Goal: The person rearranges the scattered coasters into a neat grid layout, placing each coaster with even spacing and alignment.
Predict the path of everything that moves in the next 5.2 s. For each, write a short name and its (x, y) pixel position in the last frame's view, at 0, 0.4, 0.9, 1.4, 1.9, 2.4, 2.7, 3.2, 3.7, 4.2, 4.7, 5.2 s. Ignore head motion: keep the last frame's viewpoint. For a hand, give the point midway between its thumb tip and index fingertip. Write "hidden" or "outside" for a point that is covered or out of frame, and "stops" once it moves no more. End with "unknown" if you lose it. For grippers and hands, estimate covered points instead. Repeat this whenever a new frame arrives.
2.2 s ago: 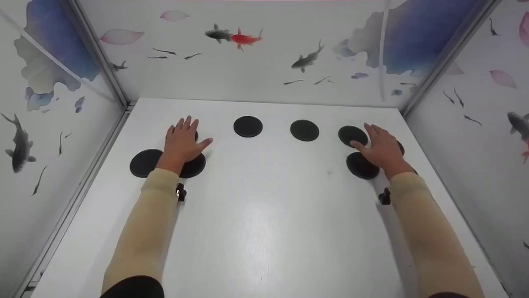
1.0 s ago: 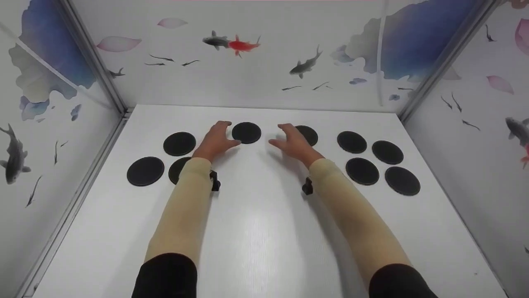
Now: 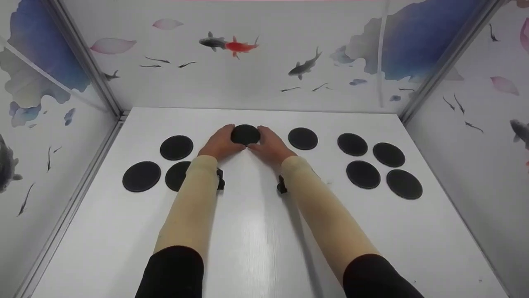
round black coaster: (246, 135) (245, 135) (245, 136) (246, 136) (246, 135) (247, 138) (246, 140) (246, 145) (245, 147) (243, 149) (241, 155) (239, 157)
left hand: (243, 137) (245, 135) (245, 137) (248, 139) (248, 138) (247, 140) (245, 142) (245, 147) (244, 149) (242, 151) (240, 157) (240, 161)
right hand: (258, 137) (256, 137) (254, 137) (254, 139) (256, 137) (256, 140) (255, 143) (257, 148) (257, 150) (254, 151) (250, 158) (248, 161)

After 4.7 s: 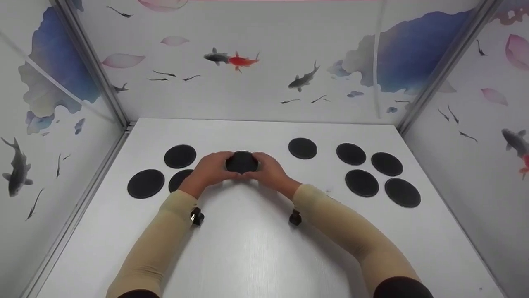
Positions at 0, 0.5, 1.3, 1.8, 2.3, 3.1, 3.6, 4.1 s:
left hand: (241, 165) (241, 170) (241, 174) (241, 175) (242, 169) (267, 156) (287, 145) (298, 141)
right hand: (251, 166) (249, 169) (250, 171) (250, 172) (251, 171) (279, 157) (300, 149) (314, 143)

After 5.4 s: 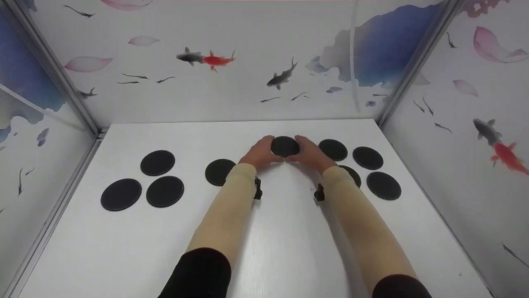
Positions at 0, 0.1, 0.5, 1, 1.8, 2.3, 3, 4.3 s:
round black coaster: (285, 147) (285, 147) (285, 147) (285, 148) (286, 147) (283, 147) (273, 150) (258, 157)
left hand: (284, 150) (284, 150) (286, 148) (283, 148) (285, 150) (282, 150) (271, 152) (255, 159)
right hand: (295, 149) (294, 149) (293, 150) (292, 150) (294, 150) (292, 150) (283, 152) (268, 160)

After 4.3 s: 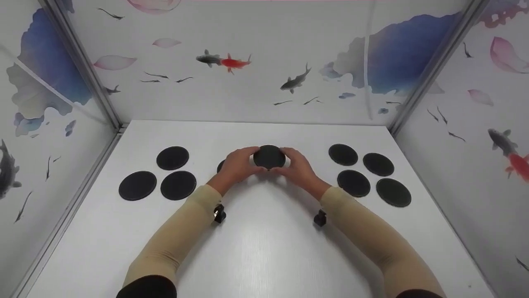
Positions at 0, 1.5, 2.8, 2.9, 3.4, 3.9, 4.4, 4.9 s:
round black coaster: (269, 157) (264, 163) (264, 168) stops
left hand: (266, 159) (262, 165) (263, 171) stops
right hand: (279, 160) (273, 166) (272, 173) stops

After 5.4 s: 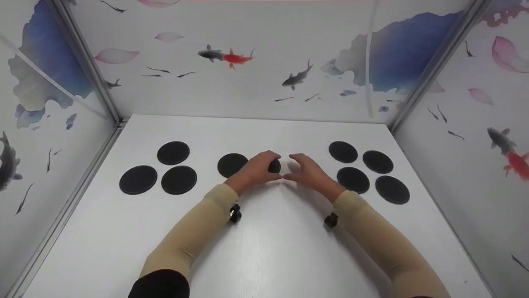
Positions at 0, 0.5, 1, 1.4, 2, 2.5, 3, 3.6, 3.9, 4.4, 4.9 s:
round black coaster: (353, 180) (353, 180) (353, 180) (353, 180) (354, 180) (355, 180) (354, 180) (354, 180) (353, 178) (343, 174) (331, 170)
left hand: (284, 167) (315, 172) (336, 177) (345, 179) (350, 179) (352, 181) (352, 185) (353, 185) (352, 182) (341, 177) (330, 174)
right hand: (291, 166) (325, 169) (351, 174) (361, 179) (363, 182) (359, 183) (359, 182) (359, 183) (358, 181) (347, 176) (337, 173)

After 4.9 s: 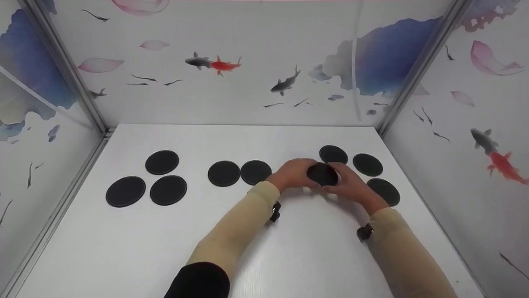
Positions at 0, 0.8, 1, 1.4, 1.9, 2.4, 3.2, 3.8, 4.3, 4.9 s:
round black coaster: (322, 175) (308, 169) (304, 167) (298, 165) (293, 164) (290, 164) (287, 168) stops
left hand: (321, 178) (307, 172) (304, 171) (298, 167) (293, 167) (290, 165) (288, 170) (288, 174) stops
right hand: (328, 177) (315, 171) (312, 169) (305, 166) (300, 165) (297, 164) (294, 169) stops

